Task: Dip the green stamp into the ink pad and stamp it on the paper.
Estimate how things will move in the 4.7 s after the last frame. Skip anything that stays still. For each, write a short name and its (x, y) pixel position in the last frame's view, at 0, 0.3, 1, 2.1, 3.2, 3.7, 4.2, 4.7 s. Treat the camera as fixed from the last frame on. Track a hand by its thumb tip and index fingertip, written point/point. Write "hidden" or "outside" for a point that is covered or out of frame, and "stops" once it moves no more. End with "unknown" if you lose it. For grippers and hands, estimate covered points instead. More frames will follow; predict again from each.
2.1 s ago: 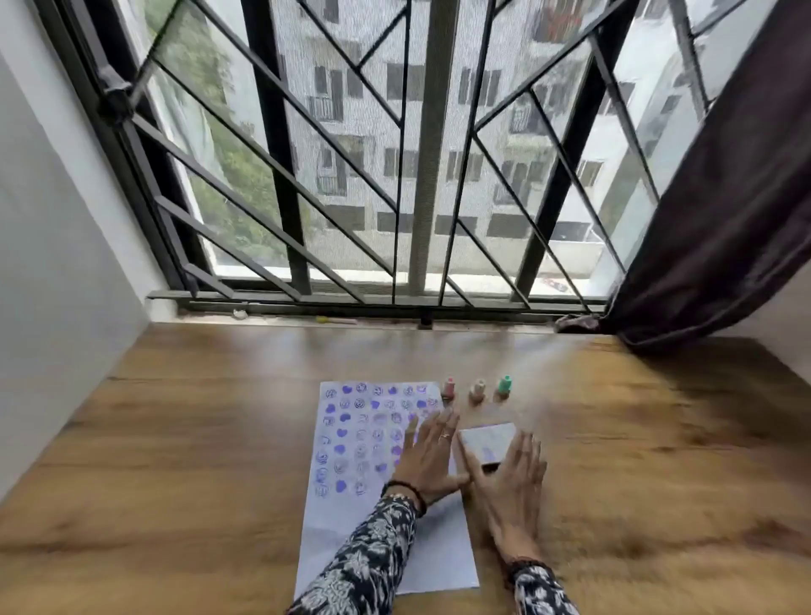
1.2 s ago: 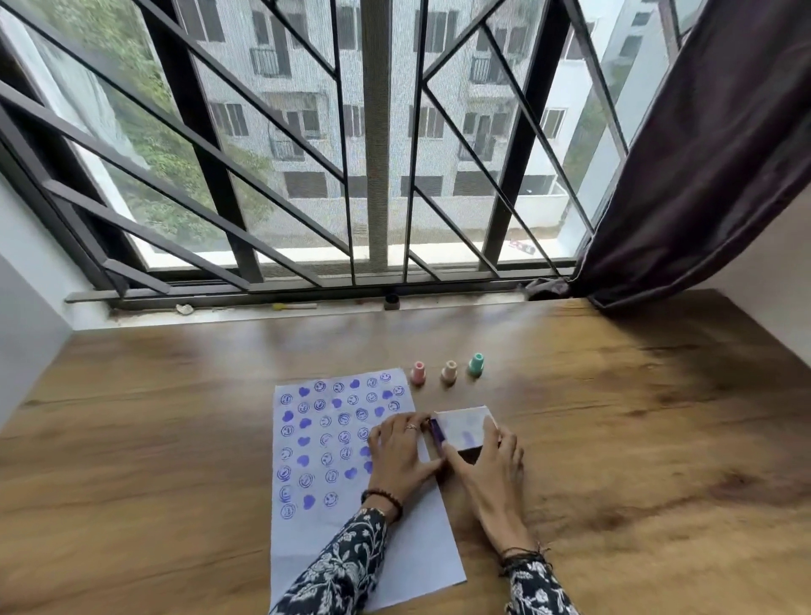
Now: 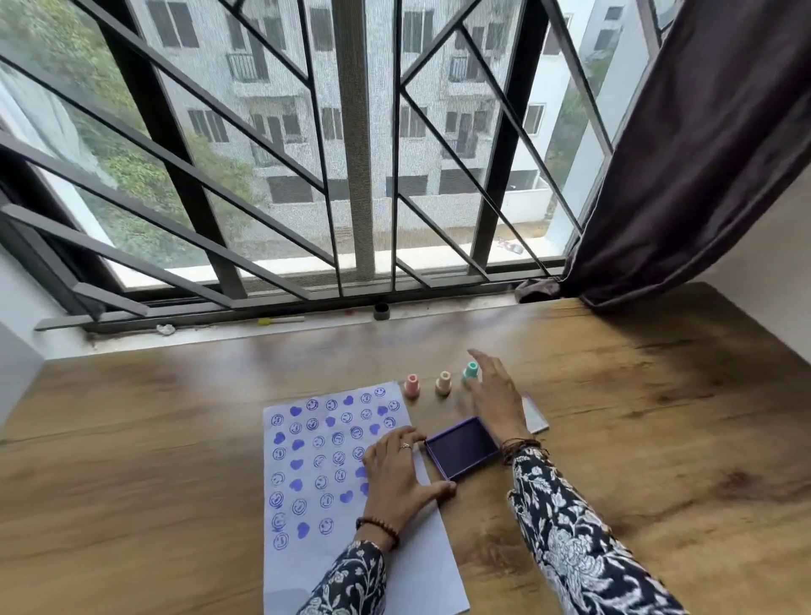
green stamp: (470, 373) (479, 384) (468, 442) (455, 450) (349, 523) (342, 521) (374, 498) (387, 480)
green stamp cap: hidden hidden (460, 445) (427, 453) (315, 495) (316, 496) (311, 495) (336, 498)
left hand: (457, 480)/(425, 433) (447, 456)/(423, 424) (462, 465)/(457, 440) (431, 464)/(426, 452) (318, 507)/(313, 486) (317, 503)/(314, 484) (313, 505)/(306, 490) (340, 508)/(337, 496)
right hand: (471, 377)/(469, 352) (484, 385)/(484, 371) (474, 430)/(458, 438) (456, 448)/(449, 441) (346, 522)/(352, 514) (349, 504)/(344, 494) (366, 503)/(366, 492) (392, 485)/(387, 466)

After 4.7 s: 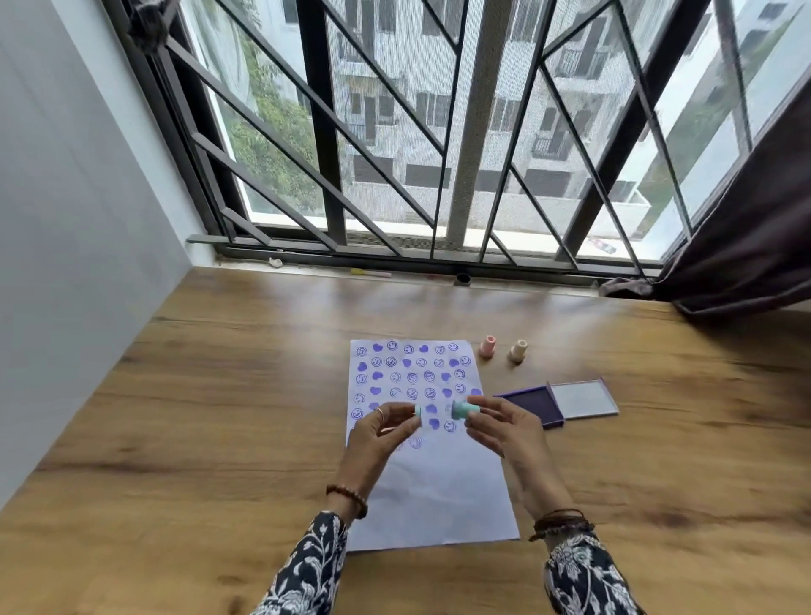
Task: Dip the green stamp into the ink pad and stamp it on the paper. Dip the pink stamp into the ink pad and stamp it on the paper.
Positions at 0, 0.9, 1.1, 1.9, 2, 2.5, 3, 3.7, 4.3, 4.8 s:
green stamp: (464, 410) (510, 403) (510, 403) (441, 446) (439, 447) (434, 447) (459, 417) (479, 407) (483, 394) (518, 365)
green stamp cap: (418, 413) (510, 447) (504, 438) (407, 398) (407, 397) (409, 394) (407, 385) (466, 405) (476, 391) hidden
left hand: (420, 422)/(420, 412) (510, 446)/(509, 430) (503, 437)/(503, 423) (409, 400)/(405, 395) (408, 401)/(404, 393) (408, 399)/(402, 394) (409, 389)/(408, 383) (461, 413)/(469, 403) (474, 406)/(483, 387) (484, 361)/(474, 338)
right hand: (469, 414)/(465, 399) (518, 394)/(516, 394) (518, 385)/(512, 385) (444, 445)/(437, 437) (443, 443)/(434, 435) (444, 430)/(437, 431) (451, 417)/(450, 406) (483, 414)/(485, 393) (490, 384)/(487, 387) (519, 361)/(521, 339)

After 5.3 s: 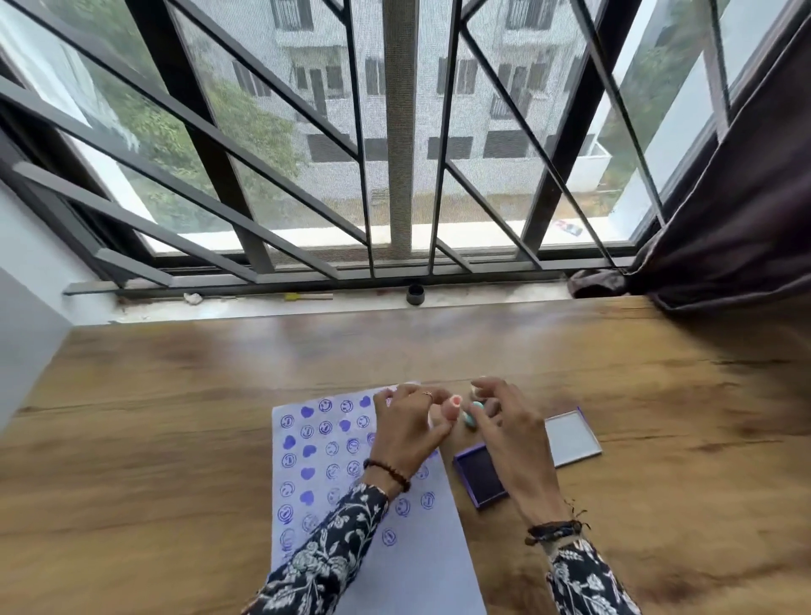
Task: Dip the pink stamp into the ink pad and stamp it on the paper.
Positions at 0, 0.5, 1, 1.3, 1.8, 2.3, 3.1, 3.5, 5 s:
pink stamp: (451, 407) (451, 460) (488, 477) (521, 477) (515, 476) (510, 471) (415, 543) (406, 535) (445, 499)
pink stamp cap: hidden (438, 459) (433, 483) (458, 490) (471, 495) (470, 496) (359, 498) (356, 495) (430, 494)
left hand: (457, 401)/(452, 395) (449, 478)/(442, 454) (443, 500)/(437, 473) (459, 507)/(457, 483) (471, 508)/(471, 491) (464, 505)/(469, 490) (369, 511)/(361, 495) (366, 508)/(360, 491) (438, 504)/(440, 482)
right hand: (463, 404)/(469, 382) (455, 456)/(441, 444) (496, 465)/(485, 487) (515, 468)/(521, 466) (508, 468)/(511, 471) (513, 467)/(507, 463) (411, 536)/(410, 532) (412, 515)/(408, 507) (446, 495)/(444, 492)

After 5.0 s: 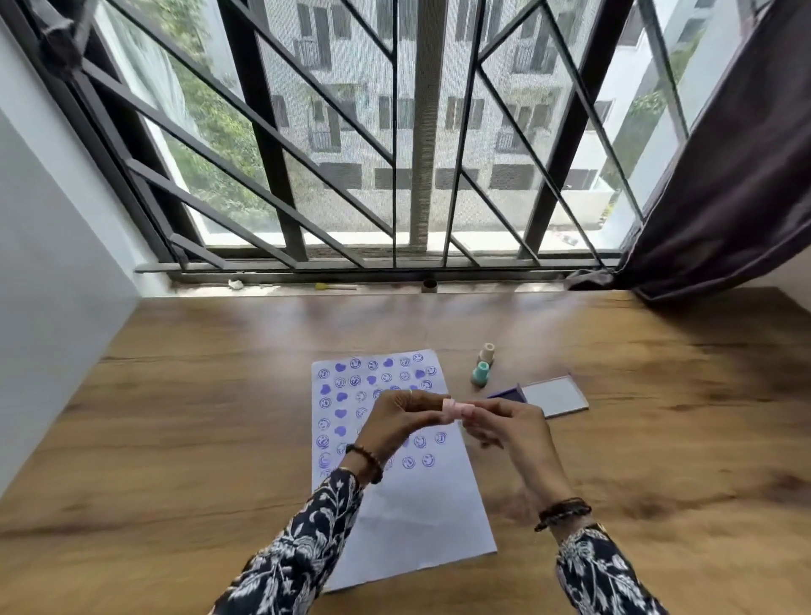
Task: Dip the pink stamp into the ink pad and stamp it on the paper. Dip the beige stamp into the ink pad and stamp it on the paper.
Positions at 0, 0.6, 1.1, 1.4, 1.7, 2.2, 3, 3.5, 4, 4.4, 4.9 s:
pink stamp: (460, 410) (512, 364) stops
beige stamp: (487, 354) (487, 354) (482, 345) (480, 346) (479, 359) (494, 380) (519, 406) (512, 406) (460, 448) (448, 450) (472, 422)
beige stamp cap: hidden hidden hidden hidden (469, 360) (484, 382) (473, 406) (464, 401) (404, 418) stops
left hand: (453, 419)/(455, 401) (465, 358)/(467, 347) (481, 354)/(479, 339) (482, 352)/(480, 339) (476, 373)/(477, 356) (487, 394)/(486, 371) (474, 411)/(479, 403) (466, 403)/(466, 395) (407, 424)/(405, 413) stops
right hand: (460, 410)/(459, 407) (512, 351)/(510, 343) (511, 353)/(509, 338) (475, 342)/(475, 321) (485, 353)/(480, 342) (500, 370)/(486, 372) (521, 398)/(522, 403) (518, 401)/(516, 402) (452, 448)/(455, 444) (452, 441)/(451, 439) (461, 421)/(464, 416)

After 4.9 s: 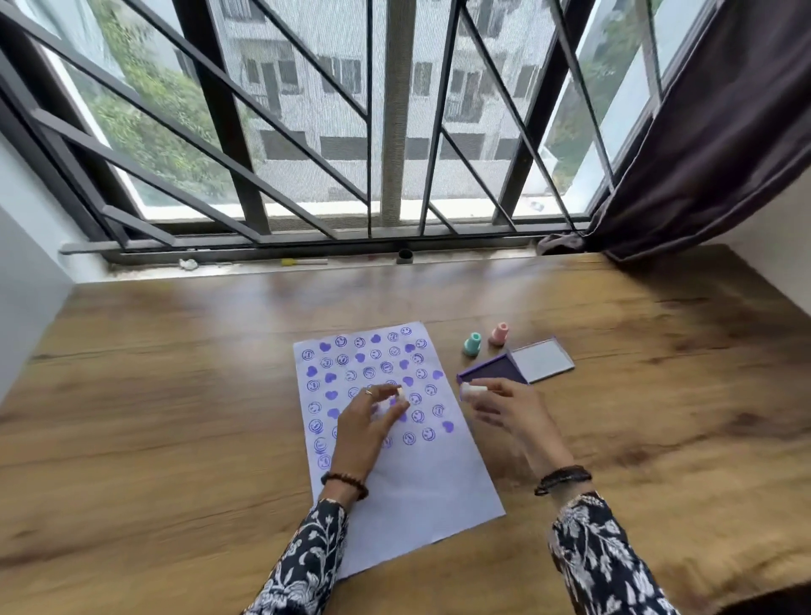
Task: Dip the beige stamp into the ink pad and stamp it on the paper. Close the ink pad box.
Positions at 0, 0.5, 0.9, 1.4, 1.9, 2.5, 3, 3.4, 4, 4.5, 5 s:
white ink pad lid: (541, 360) (541, 360) (541, 360) (541, 360) (541, 360) (540, 360) (497, 372) (487, 375) (488, 384) stops
beige stamp: (473, 392) (438, 389) (436, 384) (440, 327) stops
beige stamp cap: (400, 394) (423, 389) (425, 384) hidden hidden hidden hidden hidden hidden hidden hidden
left hand: (406, 399)/(403, 387) (426, 403)/(427, 383) (426, 398)/(427, 377) (440, 341)/(435, 329) (452, 381)/(437, 347) (481, 408)/(455, 368) (479, 407)/(456, 367) (474, 405)/(452, 369) (474, 405)/(453, 370) (477, 402)/(458, 361) (477, 402)/(458, 365)
right hand: (464, 392)/(465, 386) (435, 391)/(438, 379) (442, 382)/(438, 375) (446, 319)/(444, 290) (479, 330)/(478, 315) (548, 374)/(571, 360) (488, 405)/(488, 393) (469, 394)/(497, 366) (471, 402)/(497, 371) (478, 402)/(506, 373) (477, 395)/(503, 368)

